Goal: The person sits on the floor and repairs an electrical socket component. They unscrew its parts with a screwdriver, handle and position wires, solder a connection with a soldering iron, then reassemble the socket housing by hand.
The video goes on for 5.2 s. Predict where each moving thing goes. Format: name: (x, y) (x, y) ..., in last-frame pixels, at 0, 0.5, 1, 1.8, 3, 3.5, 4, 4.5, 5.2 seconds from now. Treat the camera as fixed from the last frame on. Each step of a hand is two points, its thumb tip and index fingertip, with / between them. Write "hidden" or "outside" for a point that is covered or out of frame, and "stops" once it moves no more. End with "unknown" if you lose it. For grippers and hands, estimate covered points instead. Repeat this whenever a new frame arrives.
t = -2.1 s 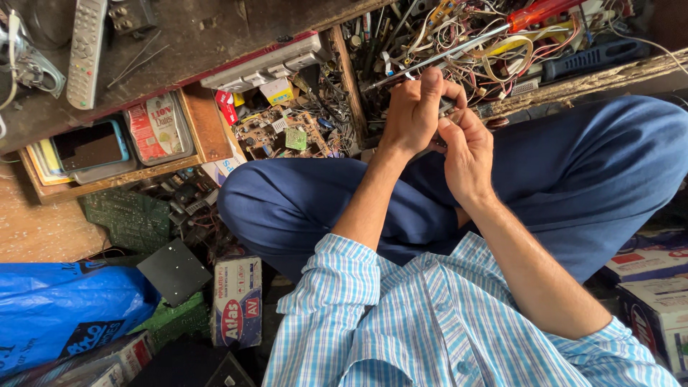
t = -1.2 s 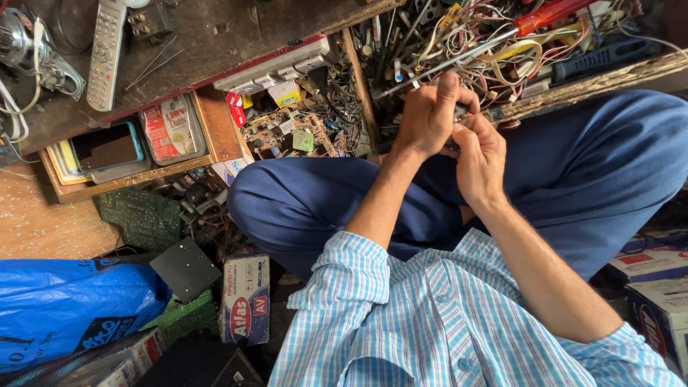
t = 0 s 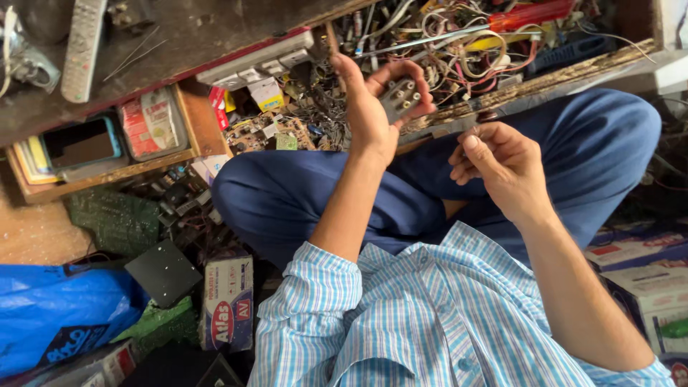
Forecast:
gray four-jack RCA socket block with metal side: (401, 99) (395, 109) (399, 113) (393, 87) (394, 84) (400, 88) (404, 92) (406, 91) (389, 84)
small black component with metal pins: (473, 134) (469, 151) (466, 157) (461, 111) (442, 95) (443, 91) (442, 94) (439, 98) hidden
left hand: (335, 61)/(417, 75) (325, 72)/(408, 80) (335, 76)/(409, 89) (350, 57)/(406, 64) (356, 51)/(412, 61) (355, 54)/(418, 71) (363, 57)/(423, 76) (367, 58)/(423, 79) (334, 62)/(406, 62)
right hand: (472, 138)/(463, 140) (454, 156)/(451, 151) (451, 164)/(448, 154) (454, 120)/(456, 99) (428, 100)/(430, 95) (423, 92)/(426, 82) (423, 92)/(429, 87) (421, 92)/(425, 87) (572, 169)/(612, 146)

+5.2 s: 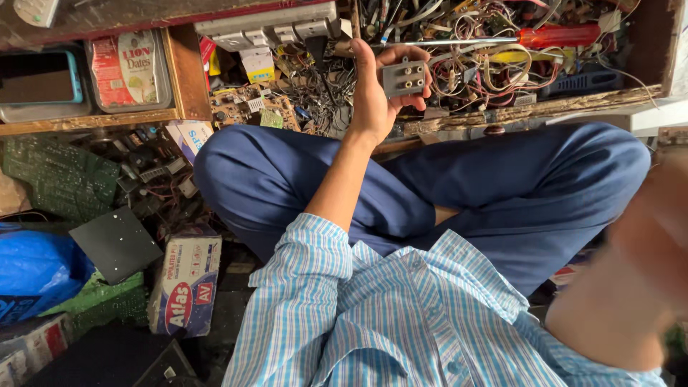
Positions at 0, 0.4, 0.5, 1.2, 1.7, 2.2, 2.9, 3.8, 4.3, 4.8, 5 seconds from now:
gray four-jack RCA socket block with metal side: (404, 78) (403, 76) (403, 76) (402, 69) (402, 72) (405, 72) (402, 74) (434, 83) (461, 62) (462, 58) (475, 51)
dark gray four-jack RCA socket block: hidden hidden hidden hidden hidden hidden hidden hidden hidden outside (347, 35)
left hand: (352, 43)/(424, 59) (352, 43)/(423, 56) (352, 43)/(423, 56) (367, 38)/(415, 38) (365, 43)/(411, 57) (364, 42)/(409, 53) (359, 43)/(403, 54) (427, 42)/(435, 35) unknown
right hand: (606, 195)/(650, 178) (592, 317)/(612, 296) (605, 325)/(618, 301) (580, 29)/(579, 71) (535, 32)/(557, 73) (639, 28)/(592, 43) (504, 67)/(516, 77) (431, 111)/(436, 62) (449, 84)/(468, 48) (446, 78)/(465, 36) (457, 74)/(480, 22)

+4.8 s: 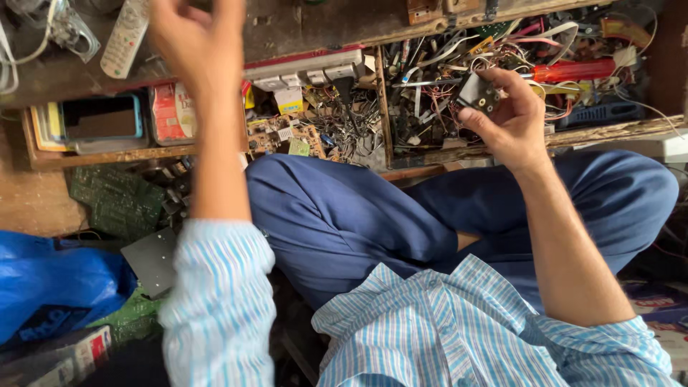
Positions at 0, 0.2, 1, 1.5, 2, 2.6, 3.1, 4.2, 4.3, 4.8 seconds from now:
gray four-jack RCA socket block with metal side: (478, 94) (490, 87) (474, 92) (473, 94) (473, 93) (470, 93) (468, 92) stops
dark gray four-jack RCA socket block: (200, 5) (369, 77) (427, 98) (428, 98) (429, 96) (427, 98) (425, 95) (421, 91) stops
left hand: outside (378, 88)/(372, 66) (404, 95)/(393, 44) (409, 95)/(394, 41) (409, 96)/(408, 65) (405, 94)/(407, 75) (401, 91)/(404, 74) (396, 83)/(400, 72) (393, 84)/(398, 73) (400, 89)/(403, 69)
right hand: (463, 112)/(480, 74) (473, 108)/(494, 61) (472, 107)/(480, 68) (472, 112)/(479, 70) (471, 114)/(476, 70) (467, 112)/(473, 67) (468, 118)/(473, 67) (476, 116)/(481, 60) (480, 114)/(483, 61) (479, 111)/(470, 71)

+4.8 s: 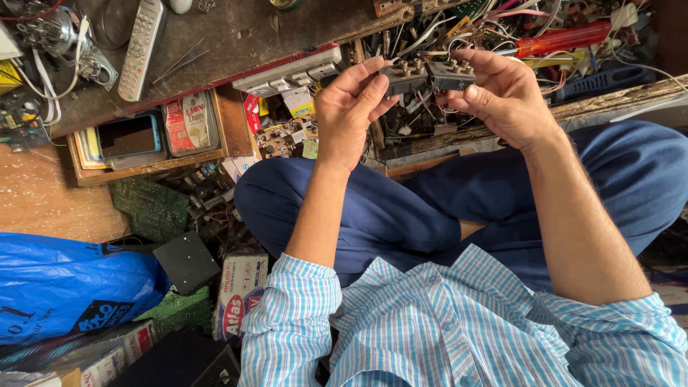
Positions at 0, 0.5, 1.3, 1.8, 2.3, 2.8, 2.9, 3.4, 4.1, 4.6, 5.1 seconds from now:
left hand: (381, 80)/(383, 60) (380, 80)/(382, 61) (376, 80)/(381, 66) (374, 79)/(380, 71) (375, 81)/(380, 71) (377, 81)/(382, 73) (378, 81)/(383, 73) (378, 86)/(381, 72) (379, 83)/(385, 80) (377, 78)/(379, 94) (373, 78)/(374, 96)
right hand: (467, 93)/(456, 53) (469, 88)/(454, 55) (469, 88)/(452, 59) (477, 71)/(451, 63) (477, 74)/(452, 63) (477, 71)/(451, 61) (477, 71)/(452, 61) (477, 74)/(452, 60) (481, 70)/(454, 57) (481, 68)/(451, 66) (479, 60)/(450, 80)

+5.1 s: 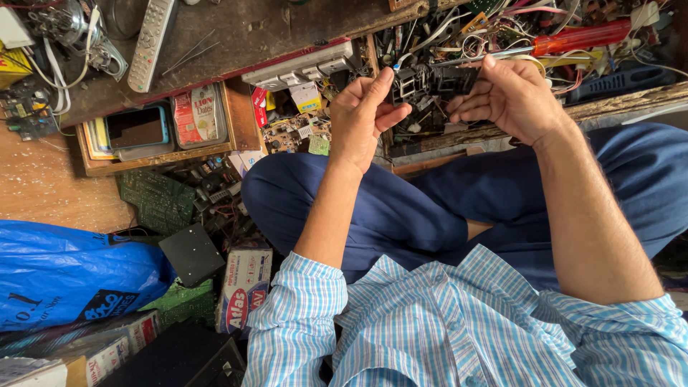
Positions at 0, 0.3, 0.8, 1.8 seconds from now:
dark gray four-jack RCA socket block: (411, 82) (412, 82) (412, 80) (330, 35)
left hand: (383, 74)/(384, 92) (384, 73)/(386, 92) (383, 73)/(386, 90) (314, 54)/(310, 56)
right hand: (492, 57)/(461, 78) (486, 59)/(462, 84) (485, 73)/(459, 71) (488, 82)/(466, 55)

